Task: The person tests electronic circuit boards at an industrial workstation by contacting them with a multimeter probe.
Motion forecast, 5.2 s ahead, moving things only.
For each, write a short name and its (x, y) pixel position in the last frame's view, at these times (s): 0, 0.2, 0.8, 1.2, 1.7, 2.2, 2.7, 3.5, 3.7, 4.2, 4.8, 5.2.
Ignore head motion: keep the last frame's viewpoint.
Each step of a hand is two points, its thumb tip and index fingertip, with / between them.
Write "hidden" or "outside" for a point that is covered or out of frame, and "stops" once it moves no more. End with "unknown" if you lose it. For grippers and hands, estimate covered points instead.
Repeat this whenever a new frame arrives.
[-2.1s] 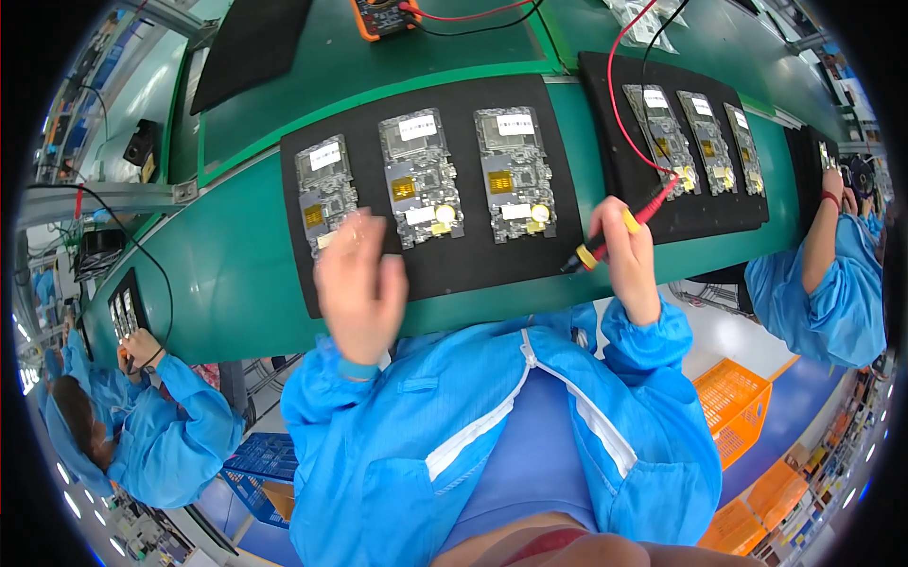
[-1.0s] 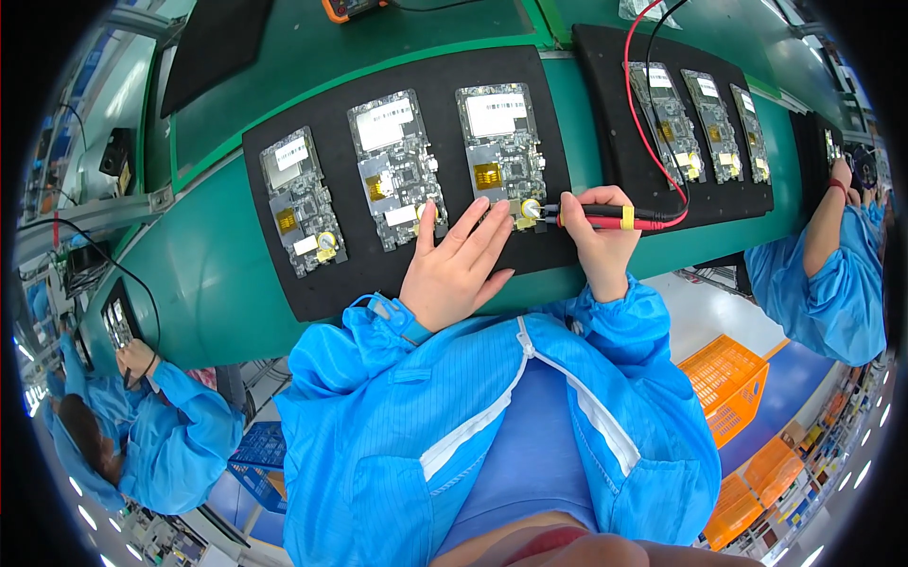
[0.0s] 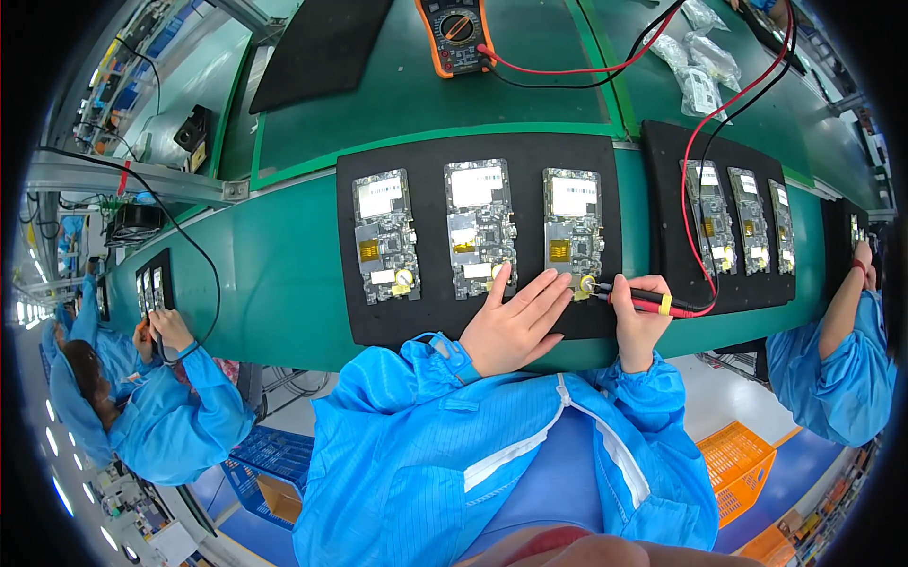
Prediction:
red and black multimeter probes taped together: (643, 299) (644, 301) (573, 292) (568, 285) (564, 284) (561, 290) (561, 289) (477, 281) (465, 279) (464, 277) stops
right hand: (615, 279)/(627, 286) (616, 281)/(628, 287) (533, 297)/(549, 273) (528, 285)/(542, 266) (527, 285)/(541, 266) (522, 288)/(537, 275) (523, 289)/(538, 272) (444, 291)/(452, 263) (432, 292)/(440, 265) stops

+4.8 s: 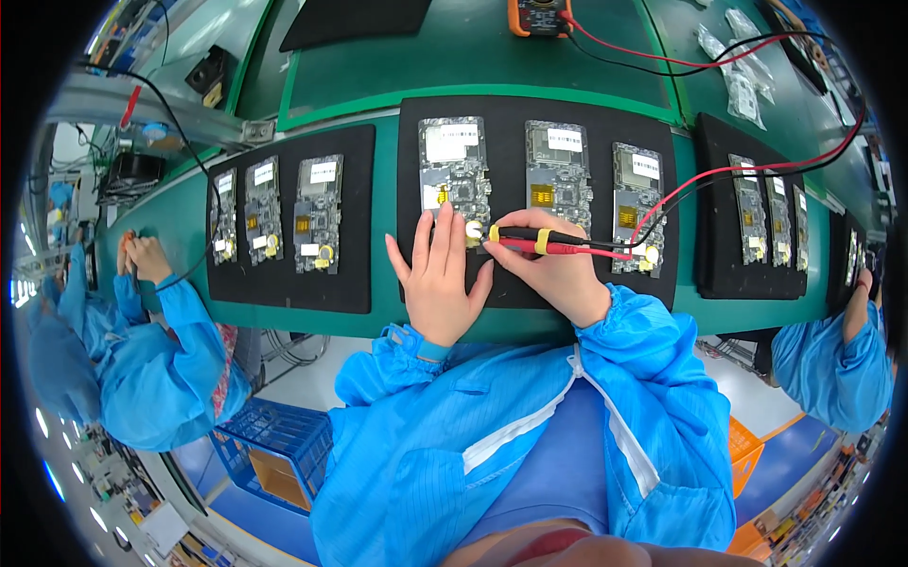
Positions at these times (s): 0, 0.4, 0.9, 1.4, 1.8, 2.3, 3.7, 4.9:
red and black multimeter probes taped together: (528, 240) (524, 239) (647, 294) (677, 317) (741, 342) (832, 391) (680, 268) (677, 256)
black foam tray with three circuit boards: (546, 201) (546, 201) (546, 201) (560, 206) (625, 216) (750, 229) (772, 214) (772, 214)
left hand: (483, 265)/(458, 215) (481, 264)/(456, 215) (427, 243)/(402, 206) (395, 247)/(360, 203) (446, 313)/(436, 223) (654, 267)/(662, 194) (597, 298)/(609, 256) (596, 301)/(610, 260)
right hand: (493, 248)/(503, 224) (490, 249)/(500, 224) (639, 273)/(631, 270) (673, 305)/(673, 284) (741, 327)/(731, 322) (846, 384)/(834, 378) (677, 244)/(672, 254) (670, 230)/(665, 246)

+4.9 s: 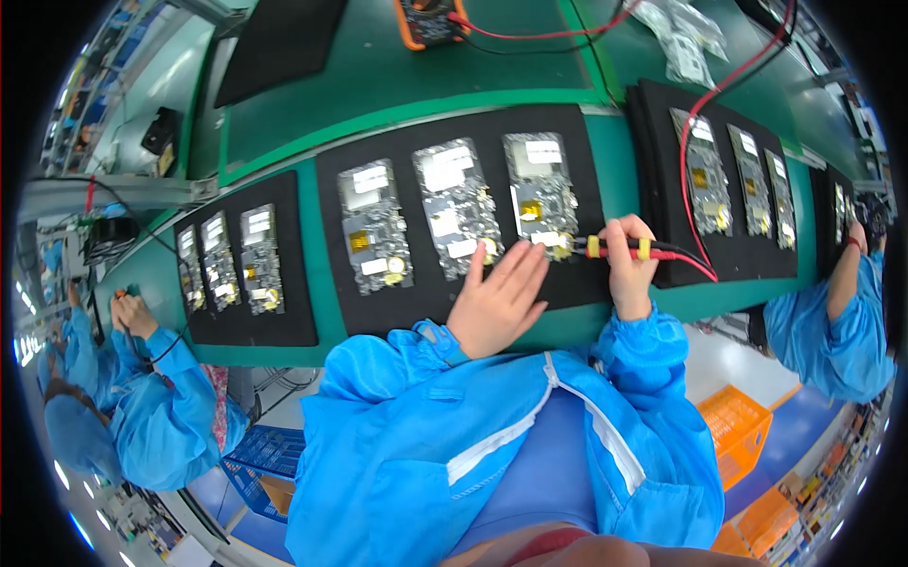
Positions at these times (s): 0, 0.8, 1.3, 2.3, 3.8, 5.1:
red and black multimeter probes taped together: (620, 248) (621, 248) (617, 255) (548, 251) (550, 253) (460, 268)
left hand: (538, 307)/(545, 263) (538, 305)/(543, 261) (515, 295)/(516, 252) unknown
right hand: (608, 222)/(605, 239) (610, 222)/(606, 240) (602, 227)/(604, 242) (509, 236)/(522, 237) (502, 251)/(525, 239) (425, 259)/(441, 258)

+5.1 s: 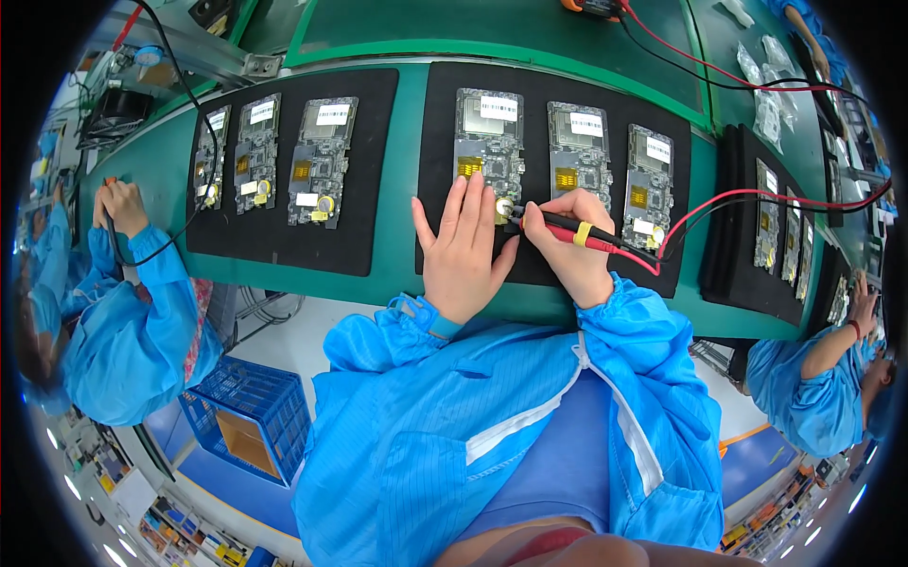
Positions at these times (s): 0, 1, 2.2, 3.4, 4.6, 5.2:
red and black multimeter probes taped together: (563, 230) (551, 227) (792, 388) (755, 373) (672, 306) (709, 253)
black foam tray with three circuit boards: (563, 177) (563, 177) (566, 207) (782, 237) stops
black foam tray with three circuit boards: (277, 167) (277, 167) (277, 167) (277, 167) (317, 164) (555, 172)
left hand: (508, 241)/(488, 190) (494, 235)/(468, 185) (394, 212)/(428, 192) (642, 281)/(652, 242) (228, 228)/(217, 217) (487, 247)/(467, 189)
right hand: (527, 209)/(547, 214) (522, 210)/(543, 217) (801, 368)/(793, 371) (757, 356)/(745, 359) (655, 282)/(652, 293) (698, 229)/(690, 234)

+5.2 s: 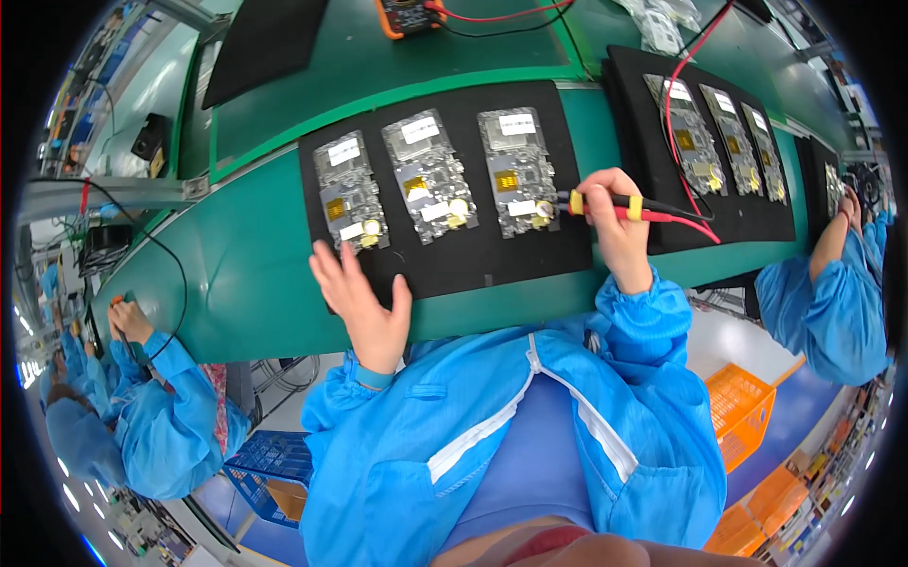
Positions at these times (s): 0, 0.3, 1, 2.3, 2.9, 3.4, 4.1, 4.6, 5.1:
red and black multimeter probes taped together: (610, 206) (604, 227) (596, 222) (598, 223) (525, 213) (523, 205) (516, 210) (517, 208) (480, 196)
left hand: (396, 279)/(353, 240) (507, 281)/(508, 232) unknown
right hand: (584, 186)/(581, 195) (578, 202)/(582, 212) (576, 196)/(574, 210) (577, 197)/(577, 213) (488, 203)/(496, 201) (485, 198)/(494, 198) (480, 203)/(490, 201) (479, 201)/(489, 200) (439, 208)/(451, 192)

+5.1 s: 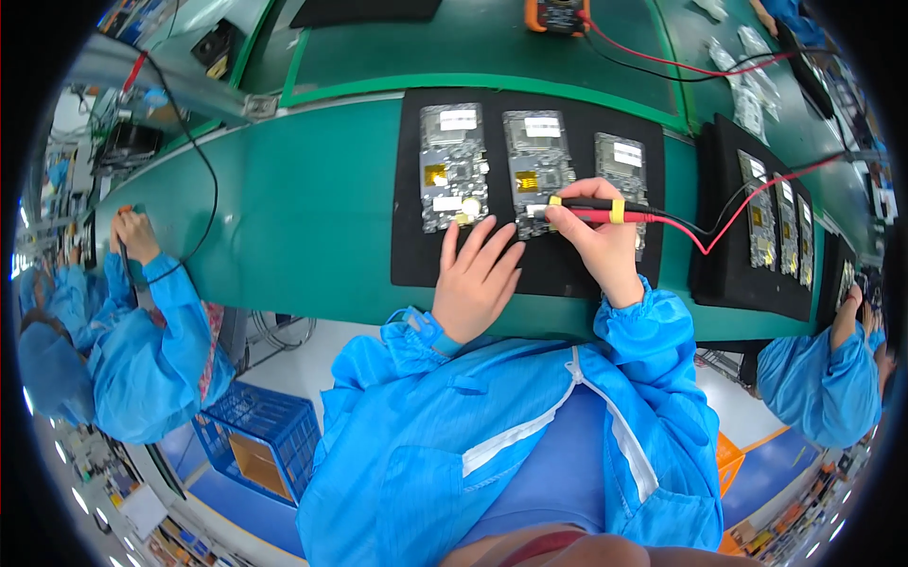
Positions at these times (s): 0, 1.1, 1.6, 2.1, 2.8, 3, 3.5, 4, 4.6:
red and black multimeter probes taped together: (590, 210) (528, 219) (524, 222) (515, 221) (652, 283) (654, 288) (689, 307) (869, 332) (854, 374)
black foam tray with three circuit boards: (536, 191) (536, 191) (536, 191) (536, 191) (536, 187) (533, 195) (438, 202) (635, 209) (766, 235)
left hand: (511, 273)/(520, 247) (516, 270)/(518, 244) (512, 271)/(516, 248) (501, 271)/(511, 257) (438, 216)/(406, 178) (404, 190)/(372, 162) (298, 237)/(323, 221) (460, 200)/(498, 176) (741, 199)/(734, 178)
right hand: (549, 209)/(561, 197) (492, 222)/(502, 205) (492, 222)/(504, 204) (482, 222)/(496, 207) (650, 266)/(647, 265) (654, 267)/(645, 285) (680, 289)/(668, 315) (877, 319)/(862, 314) (867, 361)/(853, 358)

